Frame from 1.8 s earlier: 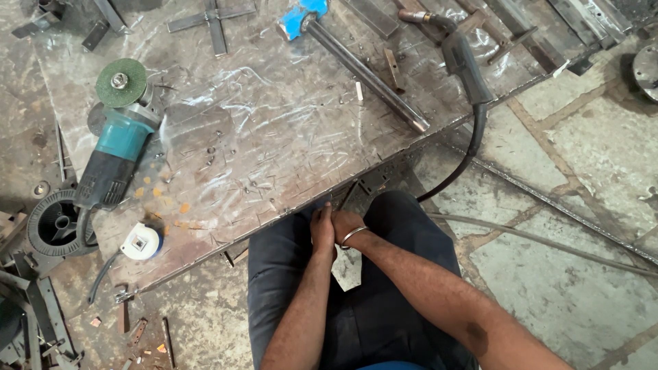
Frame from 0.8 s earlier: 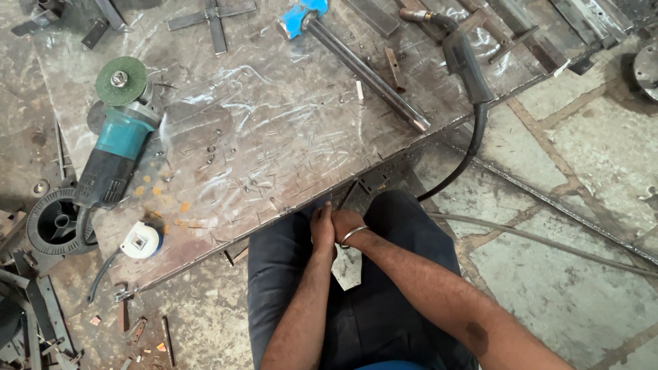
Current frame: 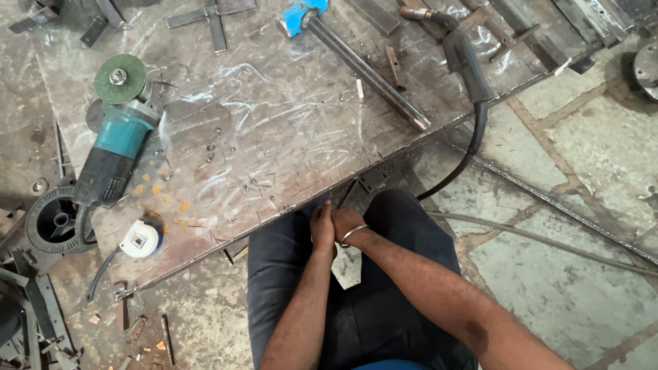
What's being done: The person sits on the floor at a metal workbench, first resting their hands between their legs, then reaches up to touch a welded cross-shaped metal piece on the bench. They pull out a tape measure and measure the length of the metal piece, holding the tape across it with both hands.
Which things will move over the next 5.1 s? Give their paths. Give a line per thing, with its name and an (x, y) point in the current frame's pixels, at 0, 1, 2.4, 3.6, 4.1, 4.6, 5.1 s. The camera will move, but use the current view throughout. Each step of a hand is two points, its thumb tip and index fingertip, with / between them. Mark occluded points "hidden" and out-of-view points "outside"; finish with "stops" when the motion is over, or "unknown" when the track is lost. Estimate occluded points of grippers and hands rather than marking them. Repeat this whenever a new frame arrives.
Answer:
left hand: (327, 202)/(332, 206) (337, 192)/(337, 195) (333, 197)/(335, 195) (324, 197)/(328, 198) stops
right hand: (328, 226)/(330, 222) (348, 210)/(350, 203) (340, 220)/(347, 218) (326, 219)/(330, 218) stops

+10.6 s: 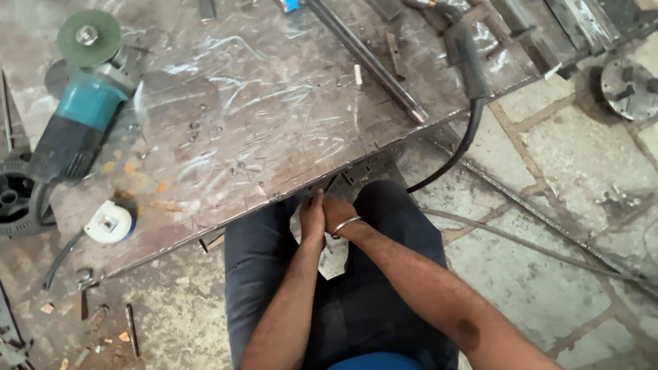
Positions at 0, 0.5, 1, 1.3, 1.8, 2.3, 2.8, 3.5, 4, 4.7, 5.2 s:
left hand: (320, 191)/(322, 192) (326, 183)/(328, 184) (359, 177)/(365, 175) (332, 179)/(330, 172) (303, 174)/(306, 167) (311, 188)/(301, 177) (307, 200)/(304, 191) (281, 198)/(294, 193) (287, 200)/(289, 198) (293, 200)/(293, 199) (294, 202)/(293, 202)
right hand: (318, 214)/(320, 211) (336, 208)/(339, 206) (299, 167)/(308, 152) (259, 176)/(285, 147) (251, 188)/(271, 156) (258, 201)/(265, 176) (278, 206)/(285, 184) (295, 203)/(286, 192) (298, 216)/(287, 203) (299, 216)/(290, 204) (301, 215)/(295, 204)

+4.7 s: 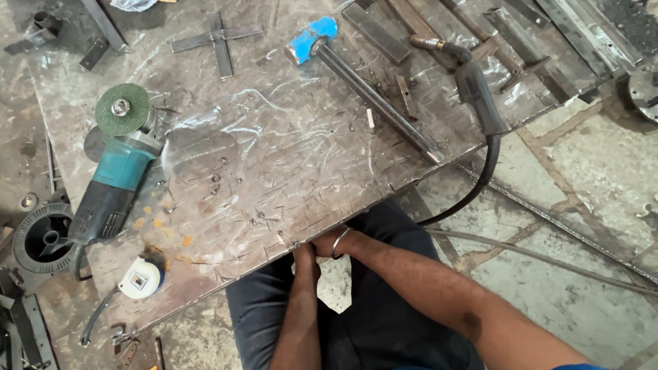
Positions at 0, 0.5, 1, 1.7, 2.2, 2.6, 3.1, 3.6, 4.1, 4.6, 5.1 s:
left hand: (303, 229)/(304, 226) (305, 230)/(305, 228) (304, 228)/(304, 227) (303, 226)/(304, 225) (301, 225)/(300, 222) (302, 224)/(301, 221) (304, 225)/(301, 220) (304, 219)/(308, 213) stops
right hand: (309, 248)/(300, 235) (310, 247)/(304, 236) (311, 247)/(302, 234) (311, 246)/(304, 234) (313, 248)/(304, 235) (312, 248)/(305, 235) (312, 245)/(303, 232) (314, 238)/(303, 222) (320, 245)/(308, 231) (318, 243)/(306, 231) (309, 234)/(299, 217)

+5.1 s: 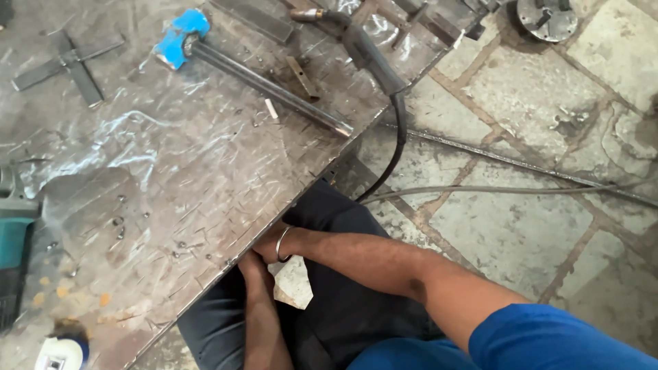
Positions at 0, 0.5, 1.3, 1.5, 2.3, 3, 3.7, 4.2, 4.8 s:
left hand: (237, 236)/(243, 227) (240, 234)/(245, 227) (240, 234)/(245, 228) (242, 234)/(245, 228) (245, 232)/(246, 226) (246, 232)/(247, 227) (248, 234)/(250, 228) stops
right hand: (249, 248)/(234, 233) (250, 253)/(236, 239) (256, 253)/(239, 239) (260, 254)/(241, 240) (260, 253)/(243, 240) (258, 253)/(243, 241) (258, 251)/(245, 240) (262, 254)/(250, 243) (265, 253)/(257, 243)

